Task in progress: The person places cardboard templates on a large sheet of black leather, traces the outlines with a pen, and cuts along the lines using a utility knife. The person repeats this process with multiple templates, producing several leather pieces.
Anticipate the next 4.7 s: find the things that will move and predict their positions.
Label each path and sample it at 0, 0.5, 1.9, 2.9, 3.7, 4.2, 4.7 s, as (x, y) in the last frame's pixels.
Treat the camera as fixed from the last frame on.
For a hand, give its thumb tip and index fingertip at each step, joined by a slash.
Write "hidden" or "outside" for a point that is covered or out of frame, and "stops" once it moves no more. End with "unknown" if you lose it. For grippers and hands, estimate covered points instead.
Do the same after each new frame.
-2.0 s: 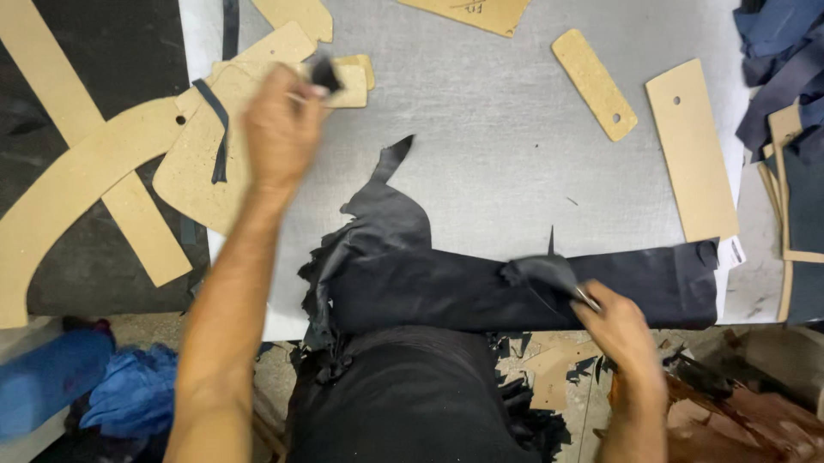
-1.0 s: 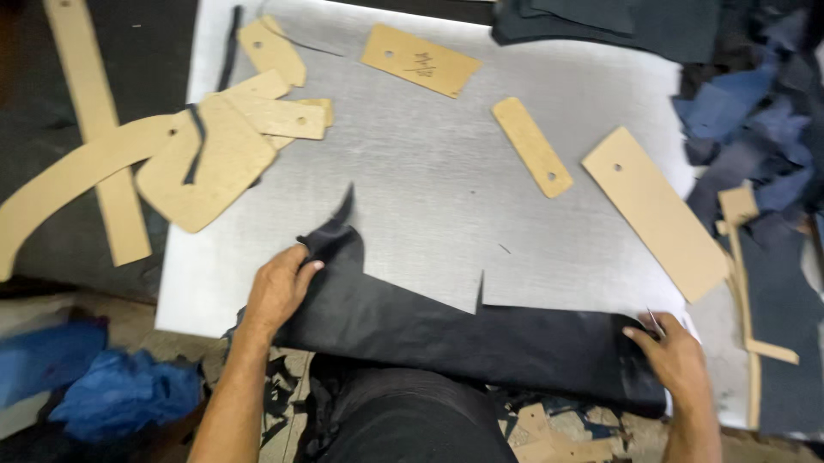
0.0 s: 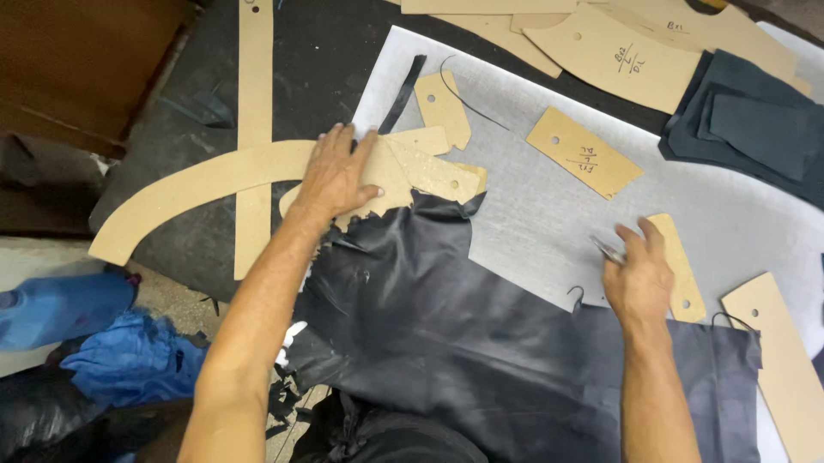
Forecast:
large black leather sheet: (502, 347) (502, 347) (502, 347) (458, 313) (498, 320) (485, 333) (491, 328)
silver utility knife: (608, 251) (628, 151) (695, 269) (669, 423) outside (764, 446) (779, 452)
bunch of cardboard templates with leather strip: (367, 174) (261, 113) hidden (260, 131) (260, 131) (260, 131) hidden
tan cardboard template with handwriting: (585, 153) (565, 139) (322, 106) stops
narrow rounded yellow cardboard template: (677, 268) (677, 268) (682, 233) hidden hidden hidden hidden
long curved cardboard template: (200, 184) (120, 193) hidden (235, 288) stops
left hand: (385, 190)/(379, 134) (275, 116)/(229, 75) unknown
right hand: (616, 260)/(622, 233) (592, 171)/(612, 164) (683, 264)/(726, 252) (669, 416)/(681, 405) (717, 455)/(725, 462) (739, 453)/(760, 453) (547, 384)/(568, 339)

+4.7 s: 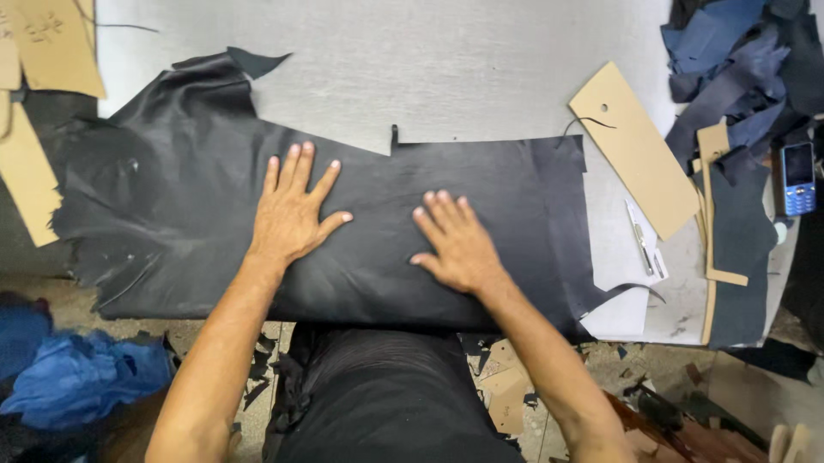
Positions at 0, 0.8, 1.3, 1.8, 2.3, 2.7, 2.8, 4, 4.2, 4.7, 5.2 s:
silver utility knife: (640, 239) (640, 239) (640, 239) (640, 239) (640, 239) (640, 239) (640, 239) (640, 239) (640, 239) (602, 232) (468, 147)
cardboard template with curved cutout: hidden hidden hidden hidden (694, 214) (726, 113) (736, 160) (478, 159) (477, 159) (482, 160) (486, 159)
left hand: (348, 217)/(331, 162) (535, 223)/(525, 164) (551, 247)/(555, 195) (379, 214)/(345, 172) (367, 203)/(334, 156) (376, 202)/(344, 156) (371, 205)/(339, 159) (397, 186)/(410, 140) (399, 185)/(413, 135) (402, 188)/(414, 134) (480, 244)/(470, 184)
right hand: (421, 256)/(431, 207) (569, 157)/(586, 120) (582, 160)/(577, 141) (620, 175)/(625, 158) (694, 267)/(747, 265) (717, 232)/(718, 229) (717, 234)/(711, 229) (533, 176)/(547, 147) (532, 178)/(547, 150) (605, 219)/(619, 198) (492, 151)/(478, 132)

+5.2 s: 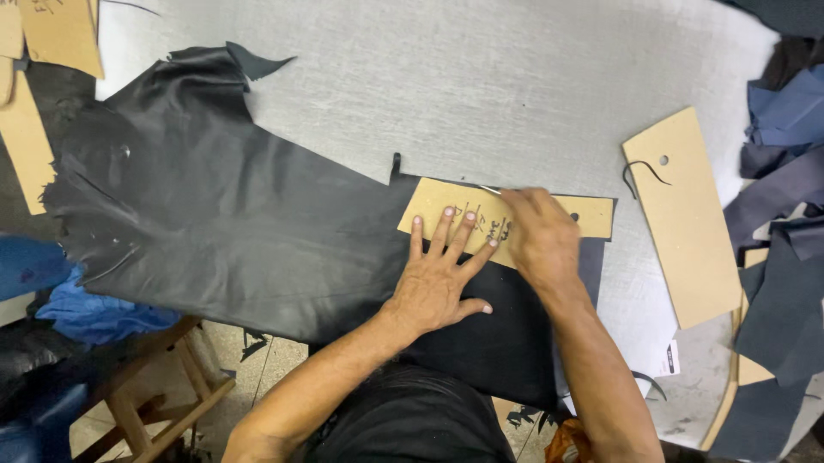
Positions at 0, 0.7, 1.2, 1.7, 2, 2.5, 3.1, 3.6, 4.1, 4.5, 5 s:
large black leather sheet: (335, 251) (335, 251) (335, 251) (335, 251) (335, 251) (335, 251) (335, 251) (335, 251) (335, 251) (335, 251) (372, 246)
silver utility knife: (502, 194) (661, 224) (606, 268) (434, 245) (418, 246) (454, 272) (535, 290) (589, 247) (642, 255) (583, 220) outside
cardboard template with curved cutout: (502, 221) (502, 221) (502, 221) (502, 221) (502, 221) (502, 221) (502, 221) (502, 221) (502, 221) (501, 230) (665, 446)
left hand: (491, 311)/(493, 243) (516, 298)/(518, 245) (579, 263)/(598, 219) (507, 209)/(501, 197) (489, 211)/(500, 220) (469, 231)/(527, 218) (477, 253)/(503, 216) (505, 267)/(504, 220) (501, 252)/(513, 210) (505, 265)/(526, 208) (464, 210)/(457, 182)
right hand: (523, 214)/(510, 192) (679, 238)/(679, 221) (622, 277)/(626, 255) (424, 260)/(437, 242) (408, 246)/(417, 234) (440, 289)/(437, 259) (568, 325)/(550, 287) (599, 261)/(575, 240) (673, 285)/(664, 257) (582, 234)/(615, 221) outside

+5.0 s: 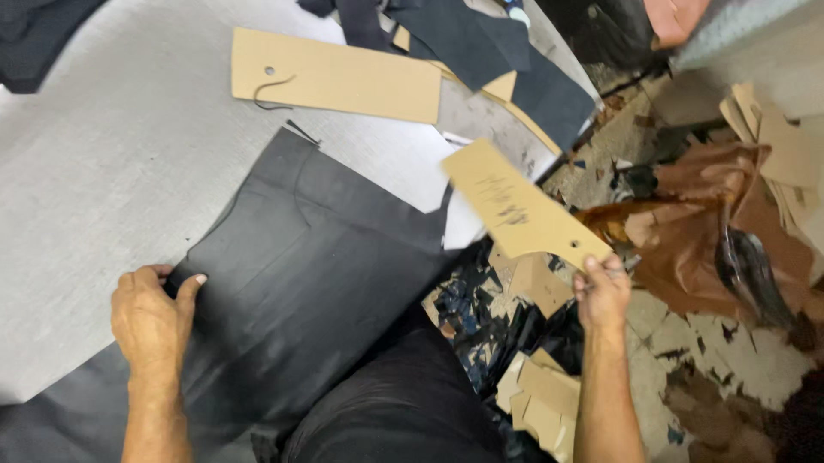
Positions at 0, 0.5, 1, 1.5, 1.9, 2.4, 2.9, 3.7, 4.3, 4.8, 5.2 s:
large black leather sheet: (193, 373) (190, 404) (190, 404) (190, 404) (190, 404) (190, 404) (190, 404) (190, 404) (170, 417) (189, 396) (199, 386)
silver utility knife: (605, 270) (543, 279) (471, 98) (443, 75) (242, 276) (265, 290) (194, 219) outside (319, 179) (342, 205) (361, 164)
cardboard template with curved cutout: (521, 208) (551, 258) hidden hidden hidden hidden hidden hidden hidden hidden hidden
black leather piece with curved cutout: (251, 231) (251, 227) (226, 323) (153, 347) (153, 347) (153, 347) (137, 341) outside hidden hidden hidden
dark green-black leather piece with curved cutout: (463, 36) (463, 36) (463, 23) (440, 24) (270, 254) (219, 335) (201, 306) outside hidden hidden hidden
left hand: (197, 277)/(162, 272) (198, 275)/(178, 281) (185, 382)/(135, 385) (254, 363)/(238, 350) (219, 357)/(181, 332) (185, 379)/(134, 397) (164, 376)/(139, 393) outside (47, 368)/(5, 358) (93, 365)/(67, 374) (80, 350)/(59, 363)
right hand: (584, 254)/(584, 249) (531, 273)/(532, 263) (483, 86)/(472, 72) (444, 73)/(436, 56) (231, 294)/(225, 274) (263, 291)/(254, 281) (196, 240)/(209, 216) outside (316, 194)/(326, 166) (338, 207)/(341, 192) (352, 174)/(355, 165)

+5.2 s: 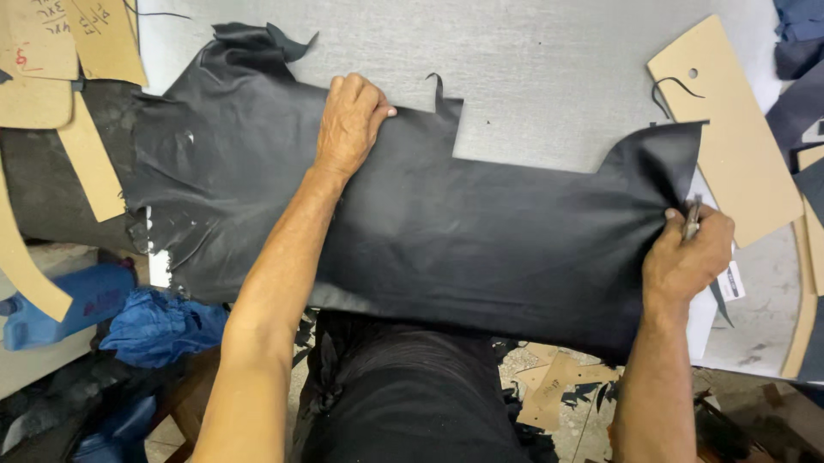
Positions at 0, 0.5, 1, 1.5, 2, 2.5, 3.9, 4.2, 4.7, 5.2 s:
large black leather sheet: (399, 212) (408, 209) (438, 233) (464, 241) (409, 214) (385, 209) (401, 217) stops
silver utility knife: (691, 221) (726, 285) (788, 320) (766, 319) (746, 318) stops
tapered rectangular cardboard template: outside outside outside outside outside outside outside outside outside (808, 264)
left hand: (398, 111)/(385, 104) (407, 176)/(365, 126) (612, 338)/(628, 269) (435, 233)/(447, 171) (324, 111)/(324, 51) (278, 57)/(280, 41) (335, 109)/(321, 34) (324, 121)/(308, 54) (322, 121)/(305, 61) (321, 124)/(302, 64)
right hand: (671, 219)/(687, 217) (699, 271)/(731, 277) (738, 324)/(760, 330) (732, 298)/(776, 291) (330, 237)/(337, 182) (373, 174)/(385, 119) (389, 178)/(407, 120) (422, 165)/(457, 98) (565, 157)/(590, 115) (816, 316)/outside

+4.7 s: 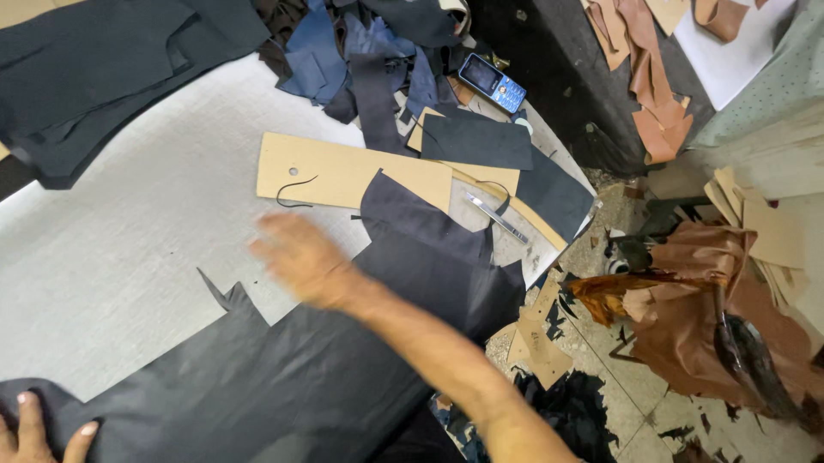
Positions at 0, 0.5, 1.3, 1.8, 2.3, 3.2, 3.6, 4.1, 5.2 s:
silver utility knife: (497, 219) (497, 219) (497, 219) (497, 219) (497, 219) (497, 219) (497, 219) (497, 219) (336, 137)
tapered rectangular cardboard template: (470, 161) (470, 159) (371, 161) (418, 185) (220, 444) (170, 355) (172, 351) (166, 356) (154, 353)
left hand: (100, 409)/(30, 392) (101, 412)/(30, 396) (85, 414)/(16, 389) (47, 439)/outside outside/(207, 441) (213, 397)/(178, 357) (216, 394)/(178, 354) (222, 393)/(179, 352) (218, 382)/(173, 347)
right hand: (264, 266)/(244, 237) (499, 180)/(532, 165) (390, 223)/(388, 219) (466, 251)/(462, 248) outside (232, 341)/(228, 323) (227, 346)/(217, 329) (231, 345)/(221, 328) (320, 172)/(307, 142)

